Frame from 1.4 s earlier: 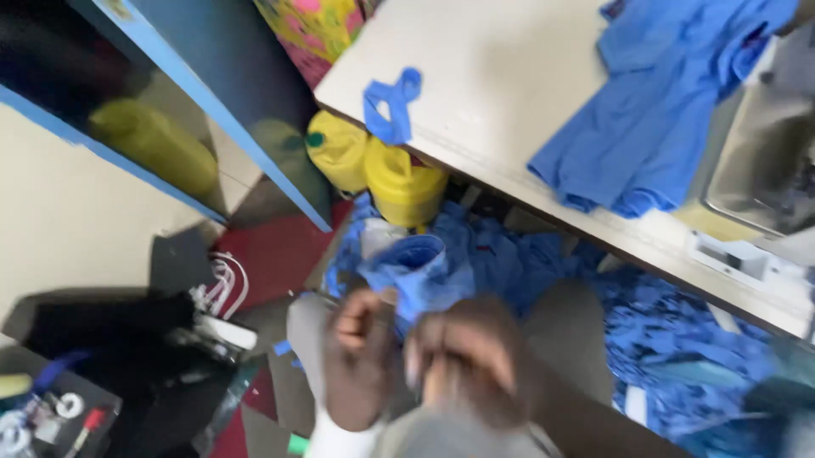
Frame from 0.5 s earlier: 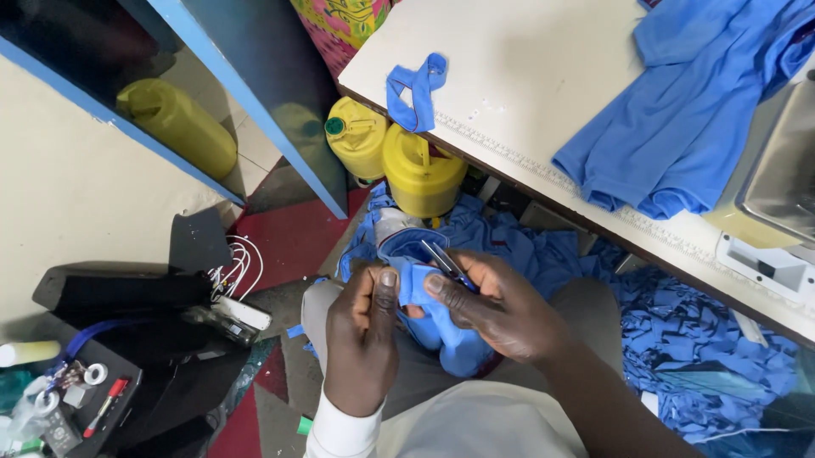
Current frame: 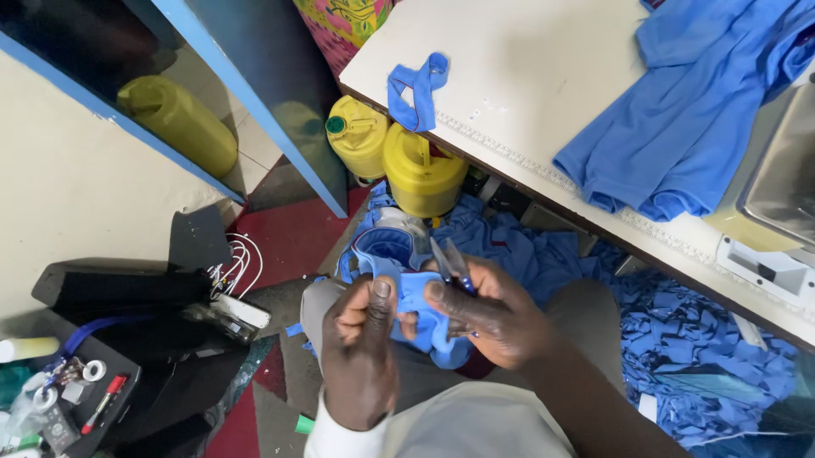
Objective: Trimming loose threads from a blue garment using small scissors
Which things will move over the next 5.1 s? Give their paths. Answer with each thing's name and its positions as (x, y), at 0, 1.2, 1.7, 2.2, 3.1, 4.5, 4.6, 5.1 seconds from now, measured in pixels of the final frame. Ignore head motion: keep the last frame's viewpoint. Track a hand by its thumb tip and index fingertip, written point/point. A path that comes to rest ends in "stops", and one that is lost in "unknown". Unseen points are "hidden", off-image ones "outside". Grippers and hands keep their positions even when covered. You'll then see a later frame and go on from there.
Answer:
blue garment with red piping: (413, 290) (384, 260) (386, 262) (405, 263) (404, 281) (385, 249) (384, 251) (393, 257)
small blue-handled thread scissors: (455, 270) (422, 311) (420, 315) (425, 303) (443, 278) (418, 302) stops
left hand: (381, 279)/(397, 321) (380, 283)/(387, 326) (381, 288)/(398, 319) (399, 296)/(410, 319) (391, 289)/(394, 301) (376, 279)/(385, 300) (376, 279)/(388, 295) (383, 288)/(393, 311)
right hand: (429, 288)/(423, 288) (420, 329)/(406, 297) (417, 331)/(400, 305) (423, 308)/(427, 333) (408, 304)/(403, 298) (412, 316)/(395, 294) (413, 316)/(395, 290) (416, 305)/(394, 306)

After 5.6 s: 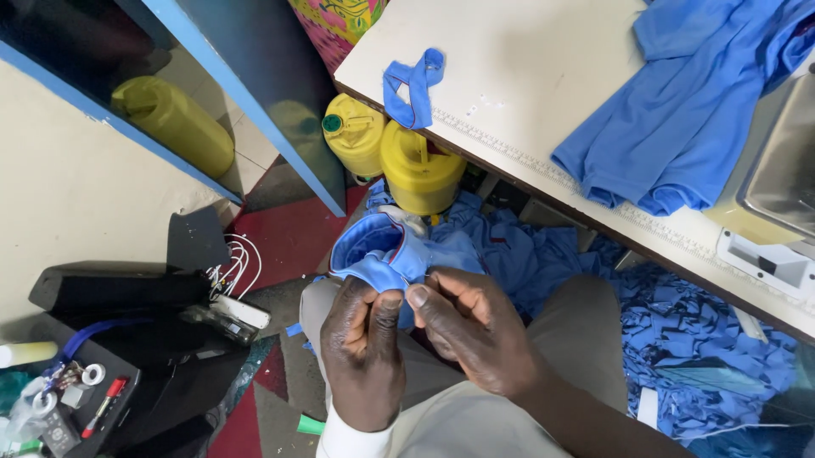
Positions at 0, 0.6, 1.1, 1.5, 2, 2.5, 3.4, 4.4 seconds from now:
blue garment with red piping: (400, 260) (390, 270) (399, 272) (422, 311) (381, 264) (401, 292) (381, 271) (394, 278)
small blue-handled thread scissors: (433, 285) (431, 276) (425, 288) (465, 285) (462, 246) (438, 238) hidden (430, 267)
left hand: (390, 292)/(404, 297) (381, 289)/(393, 285) (398, 286)/(404, 301) (397, 292)/(406, 318) (394, 309)/(399, 295) (360, 280)/(361, 321) (365, 285)/(374, 304) (381, 289)/(380, 301)
right hand: (416, 291)/(429, 324) (408, 285)/(414, 291) (401, 298)/(397, 304) (430, 310)/(423, 338) (432, 266)/(426, 266) (450, 254)/(419, 240) (391, 296)/(404, 326) (408, 281)/(410, 281)

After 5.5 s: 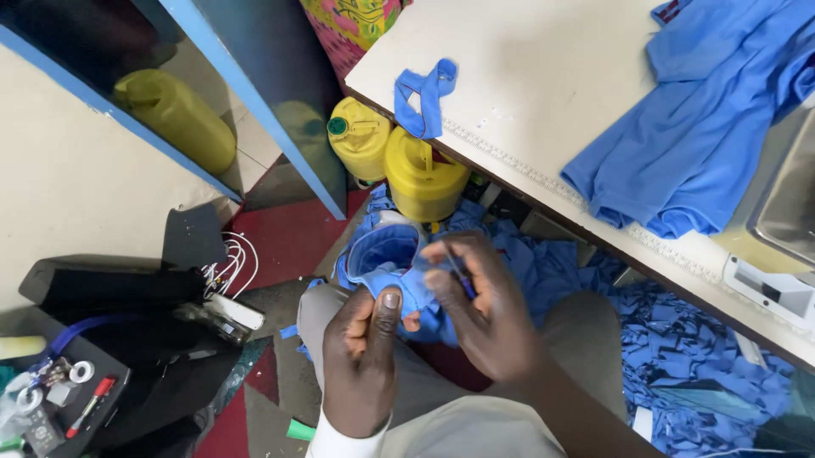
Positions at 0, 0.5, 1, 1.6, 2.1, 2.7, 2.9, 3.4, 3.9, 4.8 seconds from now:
blue garment with red piping: (405, 280) (375, 274) (381, 277) (382, 275) (390, 279) (393, 284) (394, 286) (390, 290) (408, 317) (431, 337)
small blue-handled thread scissors: (460, 272) (419, 317) (414, 322) (412, 312) (428, 317) (447, 323) (444, 317) (438, 304) (431, 300) (440, 278)
left hand: (389, 293)/(412, 323) (375, 294)/(386, 327) (367, 296)/(380, 332) (379, 299)/(388, 334) (390, 300)/(384, 331) (388, 303)/(380, 339) (399, 308)/(403, 326) (388, 307)/(374, 342) (395, 309)/(401, 350) (425, 342)/(392, 266)
right hand: (436, 272)/(427, 257) (417, 333)/(401, 308) (410, 340)/(391, 316) (411, 324)/(396, 317) (412, 310)/(418, 333) (406, 326)/(416, 342) (411, 320)/(446, 348) (406, 320)/(405, 315) (417, 316)/(421, 321) (436, 302)/(453, 319)

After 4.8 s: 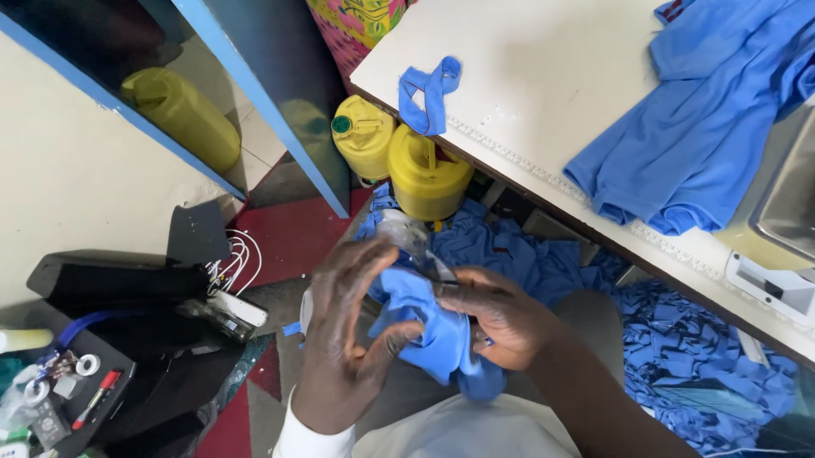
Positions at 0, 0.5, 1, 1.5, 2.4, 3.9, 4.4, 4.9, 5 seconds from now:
blue garment with red piping: (430, 324) (428, 337) (396, 315) (410, 327) (406, 296) (425, 340) (408, 330) (428, 349) (427, 354)
small blue-handled thread scissors: (439, 268) (426, 278) (446, 287) (445, 273) (464, 262) (442, 259) (444, 280) (442, 274) (440, 275)
left hand: (424, 327)/(392, 252) (406, 303)/(417, 301) (377, 281)/(386, 310) (386, 286)/(384, 324) (379, 282)/(386, 271) (381, 316)/(418, 282) (377, 293)/(372, 321) (398, 319)/(409, 308) (417, 340)/(415, 319)
right hand: (436, 292)/(452, 309) (431, 302)/(424, 313) (410, 301)/(408, 284) (426, 287)/(427, 293) (430, 275)/(431, 282) (425, 272)/(419, 277) (415, 307)/(408, 280) (427, 297)/(418, 299) (425, 297)/(416, 297)

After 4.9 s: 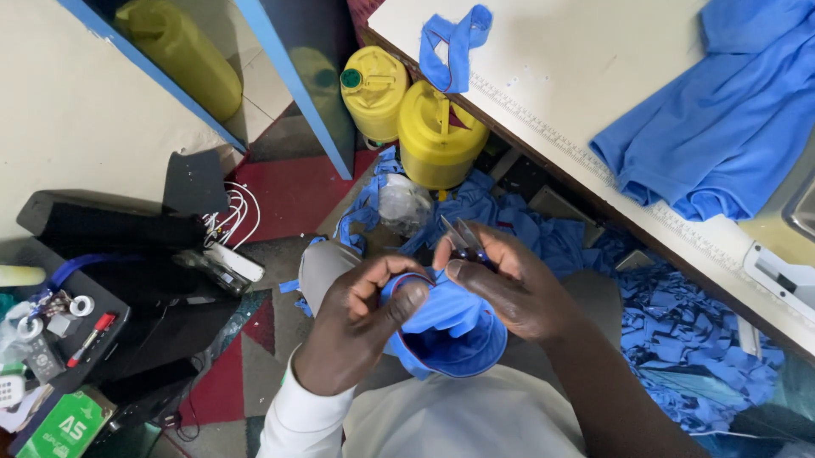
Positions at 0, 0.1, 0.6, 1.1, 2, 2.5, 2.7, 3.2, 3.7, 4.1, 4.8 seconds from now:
blue garment with red piping: (446, 321) (445, 326) (438, 311) (438, 318) (418, 286) (421, 279) (420, 279) (423, 274) (427, 291) (416, 291) (424, 301)
small blue-handled thread scissors: (466, 243) (465, 243) (469, 258) (465, 254) (455, 275) (449, 288) (448, 289) (448, 285) (456, 269) (463, 256) (470, 244)
left hand: (418, 287)/(428, 276) (435, 310)/(432, 288) (412, 281)/(412, 277) (410, 288)/(411, 254) (406, 268)/(408, 251) (400, 269)/(412, 259) (401, 268)/(414, 261) (398, 269)/(412, 260) (395, 262)/(410, 258) (398, 260)/(416, 254) (398, 264)/(411, 276)
right hand: (449, 266)/(438, 268) (447, 266)/(437, 265) (441, 285)/(426, 266) (438, 274)/(435, 269) (474, 292)/(437, 281) (443, 303)/(409, 296) (440, 302)/(407, 296) (438, 300)/(408, 294) (540, 285)/(505, 292) (430, 262)/(423, 250) (446, 249)/(440, 265)

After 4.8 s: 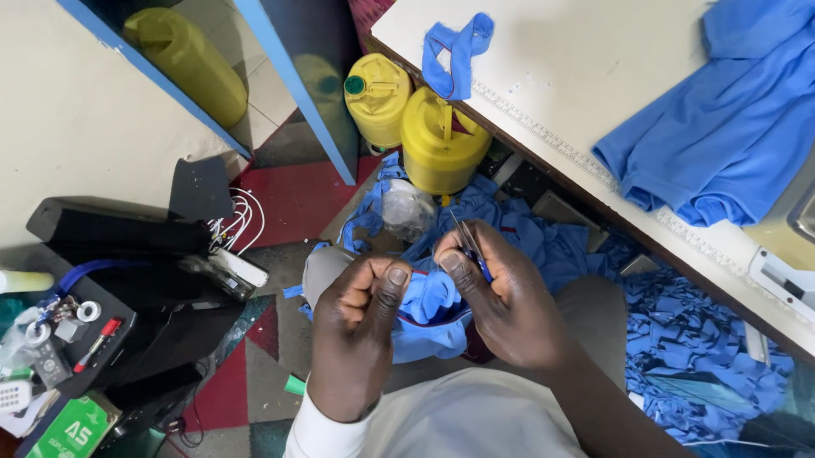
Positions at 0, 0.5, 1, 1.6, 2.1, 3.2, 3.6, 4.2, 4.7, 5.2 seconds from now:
blue garment with red piping: (427, 305) (429, 265) (425, 284) (422, 283) (426, 280) (412, 264) (405, 265) (414, 267) (420, 280) (413, 276)
small blue-handled thread scissors: (472, 249) (468, 279) (469, 250) (463, 253) (466, 263) (448, 306) (441, 306) (449, 304) (454, 308) (448, 300)
left hand: (400, 269)/(414, 281) (404, 263)/(409, 264) (396, 260)/(405, 276) (397, 257)/(404, 277) (419, 290)/(412, 270) (397, 268)/(396, 258) (385, 272)/(389, 260) (398, 276)/(402, 260) (404, 283)/(415, 274) (396, 278)/(405, 270)
right hand: (448, 254)/(443, 269) (431, 274)/(436, 266) (437, 269)/(442, 279) (434, 264)/(440, 282) (441, 274)/(450, 294) (439, 327)/(425, 290) (429, 327)/(414, 290) (427, 313)/(413, 303) (426, 319)/(435, 327) (419, 312)/(426, 318)

